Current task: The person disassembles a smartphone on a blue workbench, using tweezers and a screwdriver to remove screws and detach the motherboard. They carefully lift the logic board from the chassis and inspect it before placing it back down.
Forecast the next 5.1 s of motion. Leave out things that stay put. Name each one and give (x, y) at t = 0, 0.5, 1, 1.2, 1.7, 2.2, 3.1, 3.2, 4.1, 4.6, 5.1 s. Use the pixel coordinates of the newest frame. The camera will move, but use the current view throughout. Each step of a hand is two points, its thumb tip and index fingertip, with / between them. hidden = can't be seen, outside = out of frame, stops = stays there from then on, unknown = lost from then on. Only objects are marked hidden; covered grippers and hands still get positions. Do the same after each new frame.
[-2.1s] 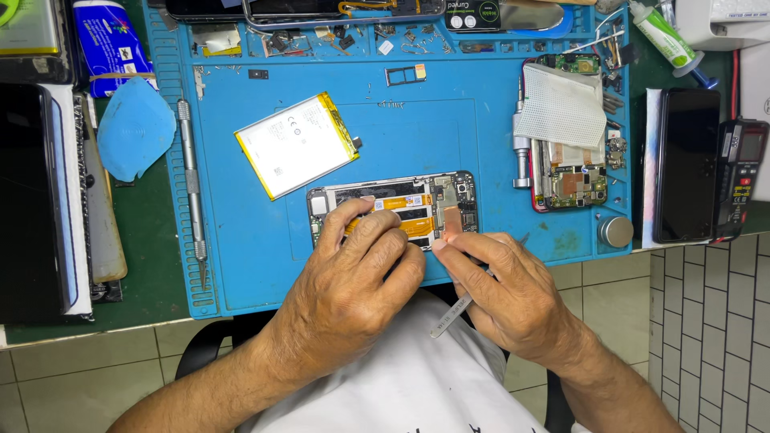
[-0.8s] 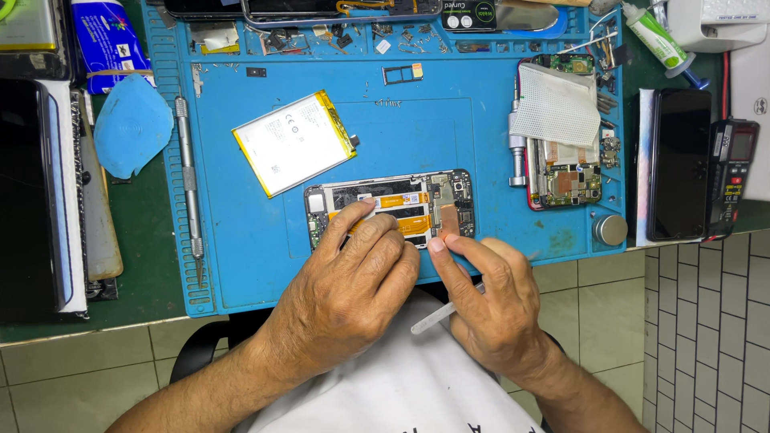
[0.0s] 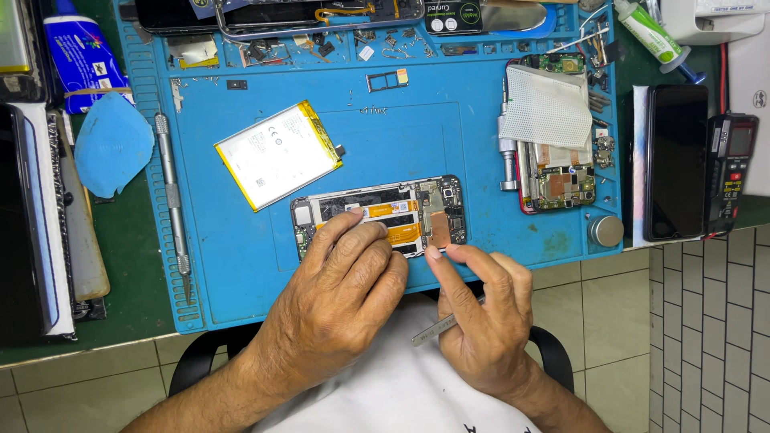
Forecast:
metal tweezers: (450, 321) (450, 324) (453, 323) (455, 323) (455, 324) (452, 327) (435, 335) stops
left hand: (387, 267)/(396, 261) (385, 261)/(395, 265) (385, 264)/(396, 265) (388, 268)/(398, 266) (385, 272)/(398, 267) (395, 255)/(381, 270) (352, 280)/(331, 264) (335, 288)/(302, 278) (297, 295)/(235, 304) (300, 290)/(248, 336) (348, 264)/(356, 267)
right hand: (454, 275)/(433, 251) (450, 270)/(431, 251) (446, 268)/(429, 249) (451, 267)/(429, 250) (445, 272)/(430, 252) (443, 277)/(428, 254) (452, 276)/(418, 256) stops

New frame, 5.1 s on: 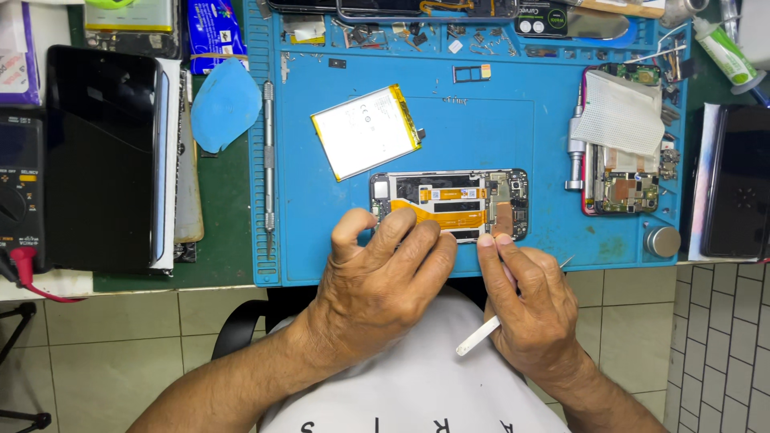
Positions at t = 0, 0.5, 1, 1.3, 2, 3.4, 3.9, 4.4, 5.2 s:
metal tweezers: (497, 321) (504, 319) (507, 325) (510, 325) (514, 325) (523, 325) (531, 329) (513, 325) (510, 323)
left hand: (435, 236)/(439, 240) (451, 234)/(452, 245) (441, 224)/(451, 240) (428, 251)/(417, 248) (440, 279)/(445, 245) (465, 293)/(474, 240) (478, 296)/(478, 236) (473, 297)/(475, 241) (457, 293)/(475, 249)
right hand: (507, 266)/(486, 240) (509, 270)/(490, 241) (513, 272)/(497, 243) (517, 269)/(496, 242) (517, 265)/(499, 240) (520, 265)/(505, 239) (526, 272)/(508, 247) (521, 279)/(496, 245) (525, 274)/(499, 240)

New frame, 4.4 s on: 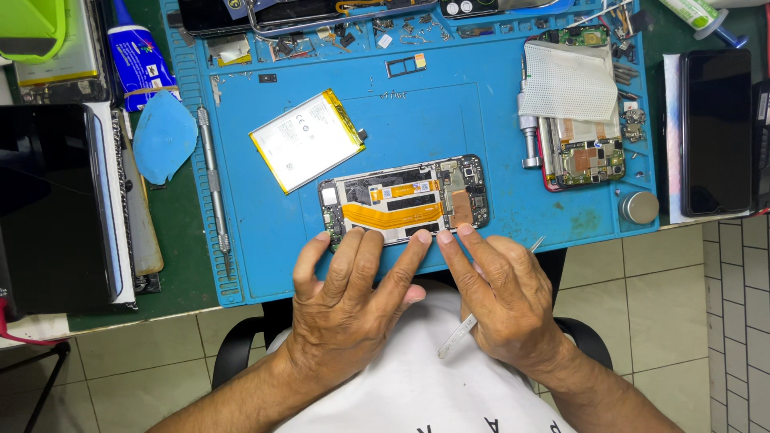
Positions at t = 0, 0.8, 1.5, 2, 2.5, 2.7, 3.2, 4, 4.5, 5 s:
metal tweezers: (473, 318) (469, 316) (485, 320) (493, 316) (511, 316) (511, 304) (505, 304) (509, 303) stops
left hand: (421, 295)/(421, 237) (414, 292)/(422, 246) (438, 283)/(434, 233) (440, 276)/(440, 233) (434, 277)/(442, 237) (430, 277)/(442, 238) (427, 274)/(442, 233) (438, 264)/(448, 231) stops
right hand: (478, 270)/(448, 238) (481, 263)/(449, 232) (478, 267)/(456, 242) (475, 258)/(460, 241) (498, 259)/(476, 241) (507, 244)/(477, 226) (504, 260)/(466, 227) (508, 265)/(464, 229) (503, 257)/(464, 232) (495, 254)/(461, 234)

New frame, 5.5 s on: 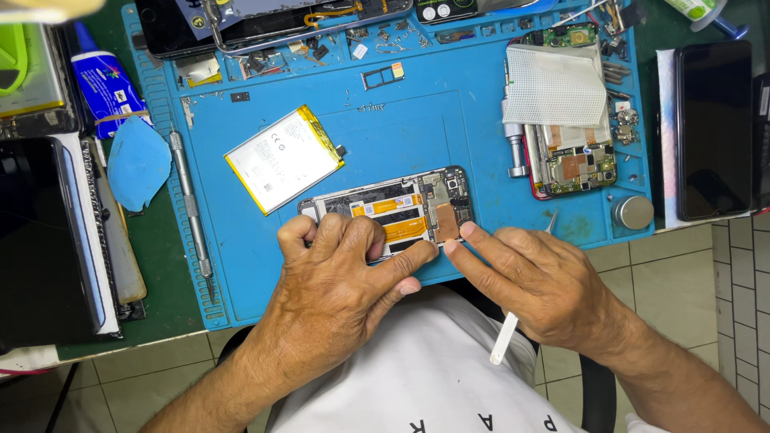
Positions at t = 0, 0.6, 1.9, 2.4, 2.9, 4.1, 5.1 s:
metal tweezers: (514, 315) (489, 322) (482, 331) (478, 330) (477, 331) (519, 341) (581, 249)
left hand: (419, 278)/(430, 248) (393, 266)/(396, 238) (410, 252)/(391, 265) (382, 282)/(354, 265) (408, 311)/(398, 264) (440, 294)/(437, 245) (435, 281)/(435, 242)
right hand: (496, 271)/(453, 247) (487, 267)/(445, 247) (496, 267)/(433, 256) (491, 266)/(435, 251) (494, 266)/(436, 250) (514, 272)/(494, 244) (525, 243)/(514, 232)

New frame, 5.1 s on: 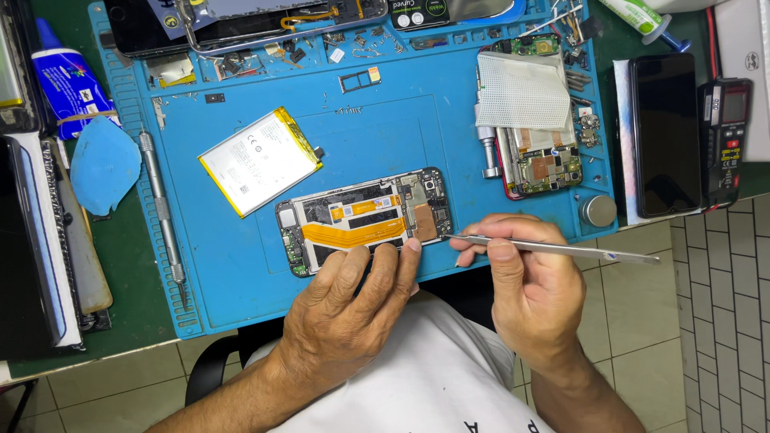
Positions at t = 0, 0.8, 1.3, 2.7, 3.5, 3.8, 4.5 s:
metal tweezers: (551, 248) (544, 237) stops
left hand: (414, 282)/(414, 244) (396, 276)/(412, 244) (397, 275)/(413, 246) (414, 279)/(408, 249) (392, 286)/(418, 253) (394, 281)/(419, 250) (419, 277)/(419, 249)
right hand: (499, 243)/(489, 233) (492, 233)/(478, 228) stops

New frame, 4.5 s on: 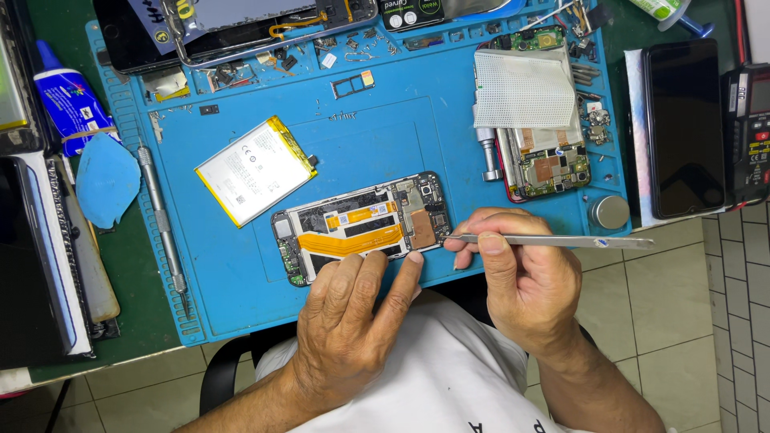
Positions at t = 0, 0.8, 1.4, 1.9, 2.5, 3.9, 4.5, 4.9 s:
metal tweezers: (549, 241) (546, 242) (577, 303) (446, 293) (429, 311) (419, 322) (423, 327) (435, 329)
left hand: (415, 287)/(415, 258) (420, 277)/(413, 254) (417, 277)/(413, 255) (409, 278)/(411, 257) (384, 303)/(376, 259) (383, 335)/(370, 270) (356, 330)/(333, 275) (370, 337)/(347, 276)
right hand: (491, 236)/(476, 230) (491, 237)/(476, 232) (536, 268)/(518, 246) (456, 254)/(438, 239) (462, 270)/(421, 252) (443, 267)/(402, 257) (439, 272)/(403, 257) (444, 278)/(405, 260)

